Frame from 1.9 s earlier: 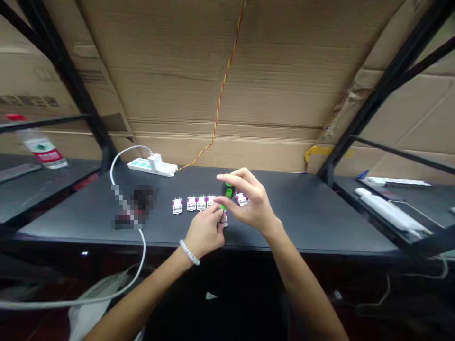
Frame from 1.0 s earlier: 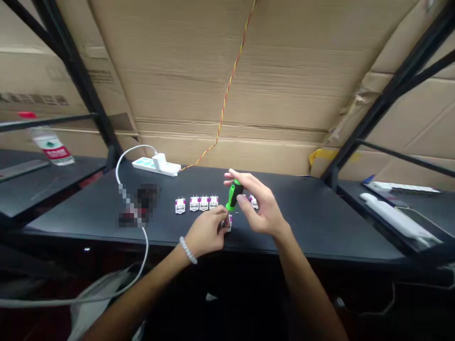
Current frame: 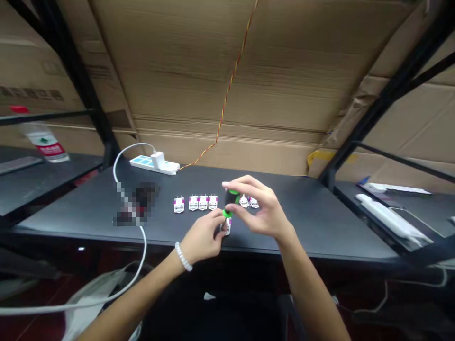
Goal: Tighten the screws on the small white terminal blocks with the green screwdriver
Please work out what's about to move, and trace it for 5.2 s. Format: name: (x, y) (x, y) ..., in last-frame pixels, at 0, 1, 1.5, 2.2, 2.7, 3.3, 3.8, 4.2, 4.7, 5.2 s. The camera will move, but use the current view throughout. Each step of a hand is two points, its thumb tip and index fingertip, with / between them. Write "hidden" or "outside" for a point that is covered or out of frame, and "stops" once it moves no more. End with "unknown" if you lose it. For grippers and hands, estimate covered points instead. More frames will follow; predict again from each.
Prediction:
green and black screwdriver: (230, 204) (230, 202) (297, 200) (311, 202) (310, 204) (310, 205) (310, 206) (310, 206) (312, 210) (309, 212)
left hand: (221, 232)/(225, 235) (219, 234)/(226, 234) (227, 217)/(228, 219) (231, 211)/(235, 215) (229, 212)/(233, 215) (233, 212)/(237, 217) (233, 210)/(237, 215) (229, 212)/(236, 214) (229, 207)/(233, 210) (224, 228)/(229, 236)
right hand: (229, 207)/(221, 188) (222, 202)/(221, 187) (301, 197)/(314, 178) (314, 199)/(331, 181) (312, 202)/(330, 183) (313, 204)/(331, 185) (312, 205)/(329, 185) (311, 207)/(329, 188) (312, 210)/(333, 190) (308, 214)/(331, 191)

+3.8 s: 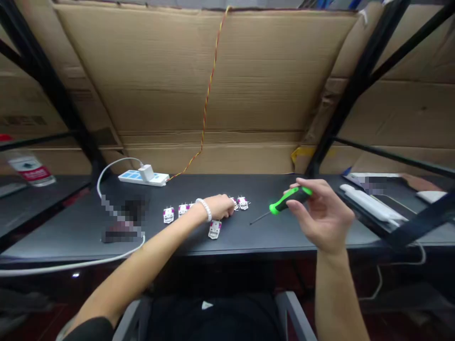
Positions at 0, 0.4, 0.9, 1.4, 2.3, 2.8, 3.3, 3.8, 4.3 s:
green and black screwdriver: (283, 202) (283, 202) (284, 205) (281, 207) (275, 208) (243, 205) (237, 207) (233, 210) (231, 208)
left hand: (223, 214)/(228, 218) (219, 217)/(227, 218) (217, 211)/(222, 214) (214, 233)/(219, 241) (215, 228)/(220, 236) (219, 233)/(222, 236) (220, 234)/(224, 236) (221, 234)/(225, 236) (221, 234)/(220, 237)
right hand: (285, 201)/(295, 181) (285, 202)/(295, 183) (285, 205)/(298, 185) (282, 209)/(295, 186) (275, 212)/(283, 190) (246, 204)/(248, 184) (239, 210)/(242, 185) (235, 212)/(237, 188) (233, 209)/(231, 187)

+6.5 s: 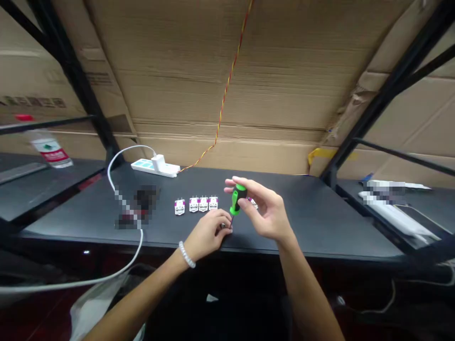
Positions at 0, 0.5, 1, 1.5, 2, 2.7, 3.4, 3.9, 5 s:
green and black screwdriver: (237, 201) (236, 201) (239, 199) (241, 197) (237, 196) (244, 197) (246, 202) (243, 199) (243, 199)
left hand: (230, 228)/(230, 234) (229, 228)/(231, 233) (229, 230)/(231, 231) (232, 228)/(233, 231) (228, 226)/(234, 225) (227, 226)/(231, 227) stops
right hand: (239, 201)/(230, 180) (231, 200)/(230, 183) (232, 198)/(233, 180) (233, 194)/(235, 180) (230, 192)/(229, 180) (238, 195)/(234, 179) (238, 201)/(238, 188) (238, 198)/(234, 177) (237, 196)/(236, 180)

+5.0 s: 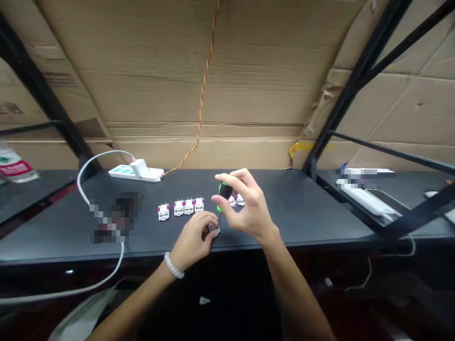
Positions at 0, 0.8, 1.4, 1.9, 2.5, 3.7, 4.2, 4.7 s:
green and black screwdriver: (223, 198) (224, 199) (223, 199) (226, 199) (221, 202) (262, 189) (264, 187) (266, 187)
small white and purple terminal block: (213, 227) (213, 227) (213, 228) (214, 228) (214, 230) (210, 200) stops
left hand: (213, 231)/(217, 230) (214, 231)/(218, 230) (214, 232)/(218, 231) (214, 232)/(219, 230) (213, 234)/(219, 232) (268, 257)/(266, 253) (344, 320)/(326, 317) unknown
right hand: (217, 196)/(215, 180) (220, 199)/(217, 178) (217, 197)/(215, 184) (216, 197)/(218, 182) (226, 198)/(213, 178) (258, 184)/(263, 174) (258, 180)/(263, 172) (260, 179)/(264, 171)

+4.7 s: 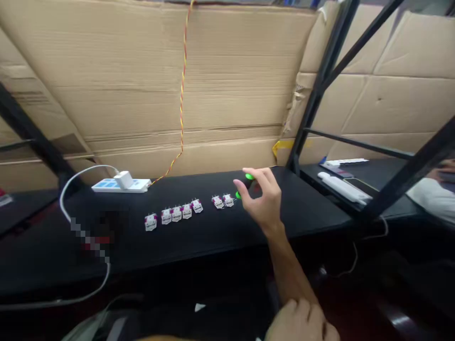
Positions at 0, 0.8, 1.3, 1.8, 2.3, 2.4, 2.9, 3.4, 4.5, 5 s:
green and black screwdriver: (244, 187) (249, 185) (253, 186) (250, 186) (247, 189) (243, 190) (244, 191) (254, 186) (279, 183) (279, 181)
small white and purple terminal block: (218, 202) (218, 202) (218, 202) (218, 202) (218, 202) (218, 202) (218, 202) (218, 202) (208, 227) (203, 228)
right hand: (238, 180)/(241, 172) (245, 179)/(247, 171) (247, 179)/(251, 171) (244, 181)/(246, 173) (241, 183)/(243, 174) (236, 186)/(239, 177) (236, 187)/(239, 177) (248, 180)/(251, 171) (276, 176)/(287, 162) (276, 177)/(285, 164)

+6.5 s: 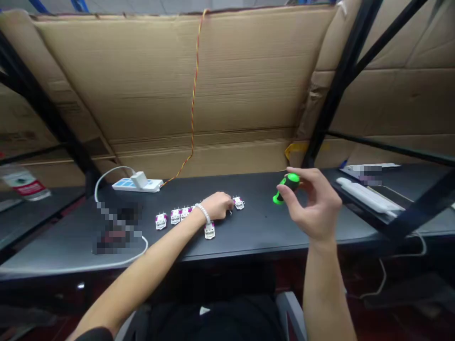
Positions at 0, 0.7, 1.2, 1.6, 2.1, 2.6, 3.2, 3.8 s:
green and black screwdriver: (284, 189) (262, 184) (256, 183) (255, 183) (249, 186) (252, 186) (232, 209) (236, 210)
right hand: (279, 186)/(285, 172) (259, 181)/(262, 170) (254, 181)/(257, 171) (252, 181)/(256, 171) (246, 184)/(250, 174) (252, 184)/(256, 172) (220, 207)/(220, 209) (220, 205)/(219, 207)

